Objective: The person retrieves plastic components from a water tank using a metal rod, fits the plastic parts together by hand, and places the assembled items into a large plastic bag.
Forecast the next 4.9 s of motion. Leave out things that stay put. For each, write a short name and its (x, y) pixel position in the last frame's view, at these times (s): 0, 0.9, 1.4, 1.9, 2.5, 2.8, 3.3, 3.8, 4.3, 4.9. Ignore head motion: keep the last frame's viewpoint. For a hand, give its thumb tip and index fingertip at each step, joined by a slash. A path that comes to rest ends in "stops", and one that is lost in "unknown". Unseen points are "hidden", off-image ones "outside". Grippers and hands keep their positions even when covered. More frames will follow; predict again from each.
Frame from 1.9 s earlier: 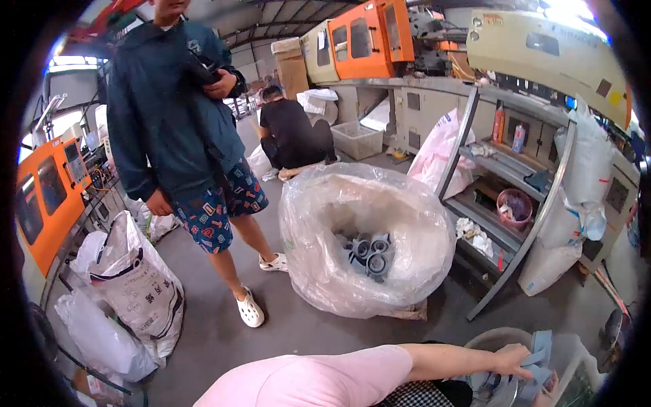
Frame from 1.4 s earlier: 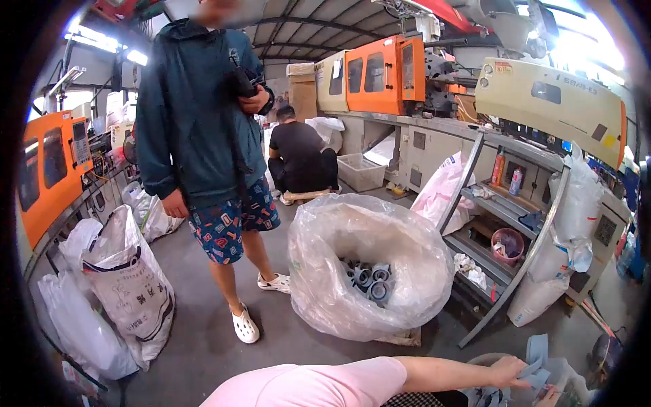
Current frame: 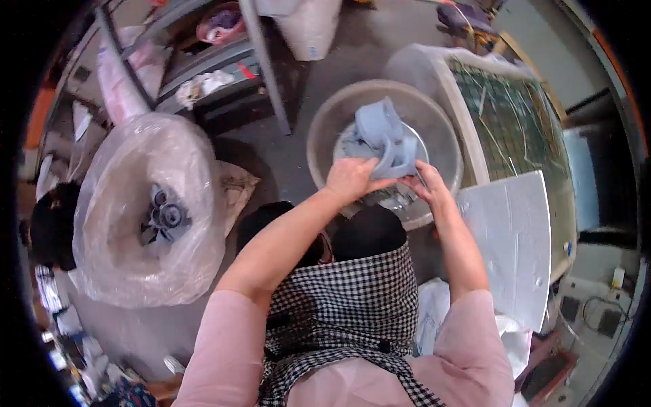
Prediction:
grey plastic ring part with handle: (375, 122) (394, 121) (322, 73) hidden hidden hidden hidden hidden hidden hidden
grey plastic ring part with handle: (398, 158) (408, 156) (369, 94) hidden hidden hidden hidden hidden hidden hidden
grey plastic ring part with handle: hidden hidden (391, 129) (375, 125) (406, 113) (354, 98) (335, 80) (391, 91) (410, 111) (365, 99)
grey plastic ring part with handle: hidden hidden hidden hidden hidden (387, 117) (382, 118) (422, 147) (418, 151) (387, 118)
left hand: (391, 183)/(376, 165) (393, 161)/(382, 151) (322, 106)/(312, 114) (124, 201)/(121, 216) (373, 135)/(388, 113) (345, 118)/(325, 123) (311, 89)/(310, 107) (382, 104)/(378, 103) (395, 124)/(389, 120) (349, 95)/(342, 112)
right hand: (410, 158)/(399, 155) (413, 153)/(410, 140) (420, 154)/(424, 150) (383, 148)/(393, 135) (417, 116)/(406, 123) (407, 123)/(403, 131) (364, 127)/(383, 125) (449, 149)/(425, 131) (423, 156)/(417, 148) (418, 141)/(423, 137)

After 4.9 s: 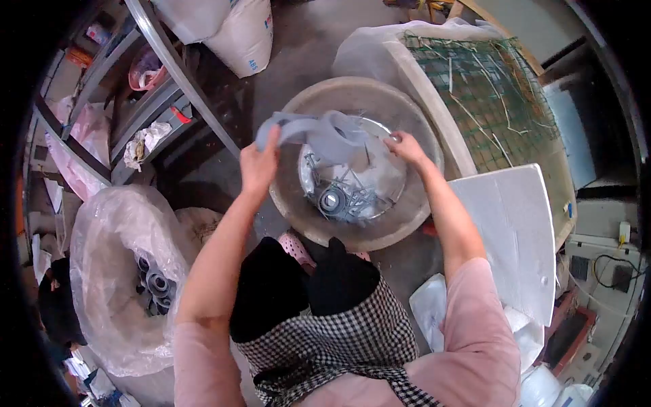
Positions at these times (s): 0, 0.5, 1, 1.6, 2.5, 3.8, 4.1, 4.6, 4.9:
grey plastic ring part with handle: (297, 129) (246, 141) (273, 143) (298, 142) (298, 123) hidden hidden hidden hidden
grey plastic ring part with handle: (334, 137) (275, 127) (312, 121) (351, 118) (342, 102) hidden hidden hidden hidden
grey plastic ring part with handle: hidden (337, 131) (361, 140) (390, 172) (379, 149) hidden hidden hidden hidden
left hand: (279, 128)/(279, 147) (236, 148)/(246, 156) (313, 150)/(303, 149) (326, 176)/(320, 165) (329, 163)/(322, 143) (200, 264)/(186, 244) (518, 314)/(552, 301) (542, 295)/(558, 274) (538, 280)/(558, 256)
right hand: (380, 145)/(386, 136) (346, 134)/(347, 121) (380, 162)/(387, 137) (413, 155)/(398, 138) (438, 134)/(446, 119) (542, 318)/(550, 306) (558, 320)/(562, 314) (554, 259)/(556, 253) (546, 256)/(546, 253)

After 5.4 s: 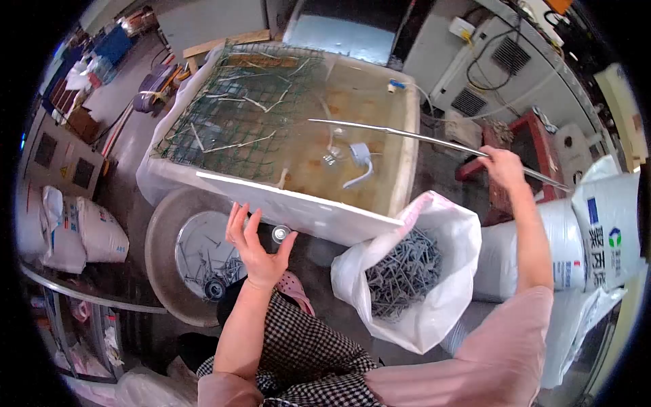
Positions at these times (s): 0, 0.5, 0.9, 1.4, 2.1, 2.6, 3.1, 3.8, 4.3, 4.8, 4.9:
grey plastic ring part with handle: (360, 158) (360, 158) (353, 162) (311, 149) (289, 137) hidden hidden hidden hidden hidden hidden
long metal rod: (437, 142) (505, 194) (477, 196) (395, 151) (407, 159) (363, 151) (355, 141) (395, 154) hidden hidden hidden
large plastic-lined bag: (158, 390) (158, 390) (158, 390) (158, 390) (158, 390) (158, 390) (158, 390) (158, 390) (158, 390) outside outside
left hand: (290, 231)/(259, 212) (275, 246)/(247, 230) (273, 243)/(245, 226) (265, 239)/(236, 221) (277, 239)/(251, 221) (279, 234)/(249, 214) (278, 231)/(248, 213) (266, 239)/(245, 227) (220, 286)/(198, 285) outside outside
right hand: (482, 159)/(485, 152) (532, 203)/(533, 194) (504, 202)/(505, 194) (407, 158)/(410, 152) (429, 166)/(430, 161) (363, 155)/(365, 151) (357, 146)/(359, 140) (463, 156)/(477, 156) (390, 169)/(390, 165) (349, 103)/(357, 84) (298, 90)/(300, 75)

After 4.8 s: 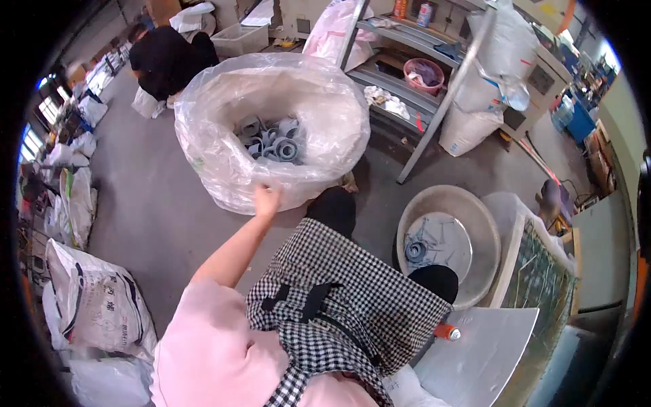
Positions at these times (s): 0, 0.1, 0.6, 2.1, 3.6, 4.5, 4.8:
large plastic-lined bag: (272, 132) (268, 130) (266, 110) (202, 60) (224, 60) (197, 82) (332, 158)
left hand: (273, 186)/(258, 187) (261, 185)/(246, 189) (247, 150)/(225, 169) (197, 124)/(195, 134) (223, 127)/(223, 143) (106, 163)/(108, 172) (75, 189)/(76, 194)
right hand: (537, 398)/(542, 400) (553, 373)/(558, 372) (369, 132)/(377, 146) (311, 36)/(333, 18) (218, 67)/(226, 66) (243, 94)/(248, 99) (165, 151)/(173, 150)

